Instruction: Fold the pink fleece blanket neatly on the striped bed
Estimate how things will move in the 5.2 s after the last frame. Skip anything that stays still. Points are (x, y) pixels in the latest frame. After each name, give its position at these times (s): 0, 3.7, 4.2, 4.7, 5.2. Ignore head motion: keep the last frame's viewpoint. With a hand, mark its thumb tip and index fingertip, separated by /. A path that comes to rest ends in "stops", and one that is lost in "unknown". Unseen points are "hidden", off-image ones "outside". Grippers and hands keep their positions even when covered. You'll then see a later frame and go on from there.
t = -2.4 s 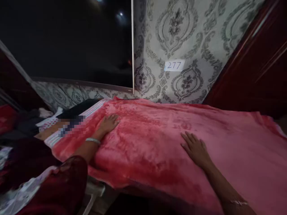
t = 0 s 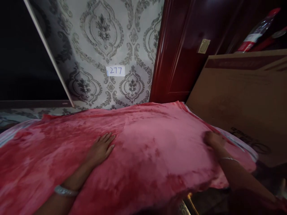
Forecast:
pink fleece blanket: (126, 149) (128, 145) (130, 147) (127, 145) (123, 144)
left hand: (113, 145)/(114, 136) (26, 128)/(27, 127) (23, 135)/(17, 137) unknown

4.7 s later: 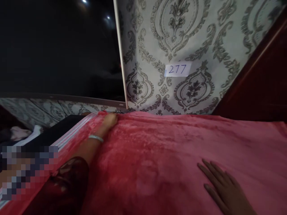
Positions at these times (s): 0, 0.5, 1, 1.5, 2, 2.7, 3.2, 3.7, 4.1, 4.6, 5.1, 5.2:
pink fleece blanket: (173, 161) (170, 158) (165, 155) (166, 153) (166, 152) (166, 151) (170, 150) (173, 149) stops
right hand: (206, 184)/(198, 165) (201, 162)/(193, 155) (172, 118)/(169, 116) (172, 119)/(170, 120) (171, 118)/(168, 118) (166, 123)/(166, 118) (202, 125)/(200, 119) (215, 123)/(213, 118) (225, 122)/(229, 119) (236, 127)/(236, 122) (257, 129)/(261, 126) (261, 130)/(268, 129)

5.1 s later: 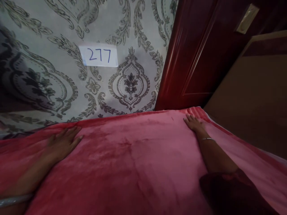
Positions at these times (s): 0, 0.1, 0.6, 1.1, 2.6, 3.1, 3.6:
pink fleece blanket: (121, 166) (121, 166) (121, 166) (121, 166) hidden (115, 166) (116, 166)
left hand: (80, 135)/(80, 127) (80, 135)/(80, 128) (82, 136)/(81, 128) (84, 140)/(83, 132) unknown
right hand: (185, 118)/(187, 115) (187, 118)/(190, 116) (169, 124)/(167, 118) (151, 134)/(151, 126) unknown

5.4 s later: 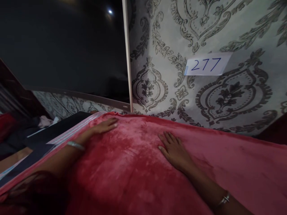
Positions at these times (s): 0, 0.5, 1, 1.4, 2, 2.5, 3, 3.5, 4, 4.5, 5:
pink fleece blanket: (182, 168) (182, 168) (182, 168) (182, 168) (182, 168) (178, 190) (177, 192) outside outside outside outside
right hand: (160, 146)/(159, 135) (159, 147)/(159, 136) (160, 146)/(159, 135) (160, 147)/(160, 136) (163, 147)/(163, 139) (172, 204)/(168, 183) (176, 213)/(172, 188) (176, 212)/(172, 188) (175, 209)/(171, 187) (174, 209)/(170, 187) (174, 208)/(167, 185)

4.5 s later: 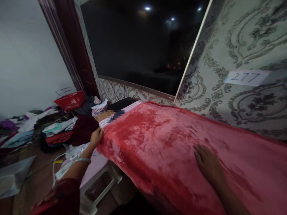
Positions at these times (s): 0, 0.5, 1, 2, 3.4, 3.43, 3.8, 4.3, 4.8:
pink fleece blanket: (197, 154) (212, 167) stops
left hand: (104, 129)/(104, 132) (146, 130)/(146, 121) (154, 133)/(155, 124) (151, 124)/(147, 119) (175, 152)/(176, 140) (179, 157)/(180, 144) (190, 182)/(196, 170) (197, 186)/(200, 172) outside
right hand: (195, 152)/(193, 147) (196, 150)/(192, 144) (232, 172)/(232, 163) (251, 190)/(251, 176) outside outside outside outside outside

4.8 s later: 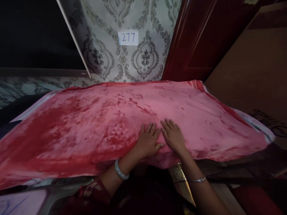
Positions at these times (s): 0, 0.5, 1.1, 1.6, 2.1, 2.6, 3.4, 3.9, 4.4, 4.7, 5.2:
pink fleece blanket: (134, 118) (134, 118) (134, 118) (134, 118) (134, 118) (133, 122) (130, 121) (128, 119) (125, 120) stops
left hand: (163, 145)/(160, 129) (104, 141)/(99, 130) (60, 145)/(54, 138) (64, 135)/(68, 131) (82, 124)/(82, 124) (79, 122)/(80, 124) (75, 115)/(77, 116) (74, 115)/(78, 118) (84, 118)/(84, 122) (69, 122)/(72, 125) (46, 128)/(53, 128)
right hand: (163, 130)/(161, 122) (163, 130)/(161, 123) (164, 131)/(162, 124) (169, 131)/(166, 127) (140, 120)/(140, 121) (141, 120)/(141, 123) (126, 121)/(126, 115) (122, 117)/(121, 119) (123, 117)/(125, 120) stops

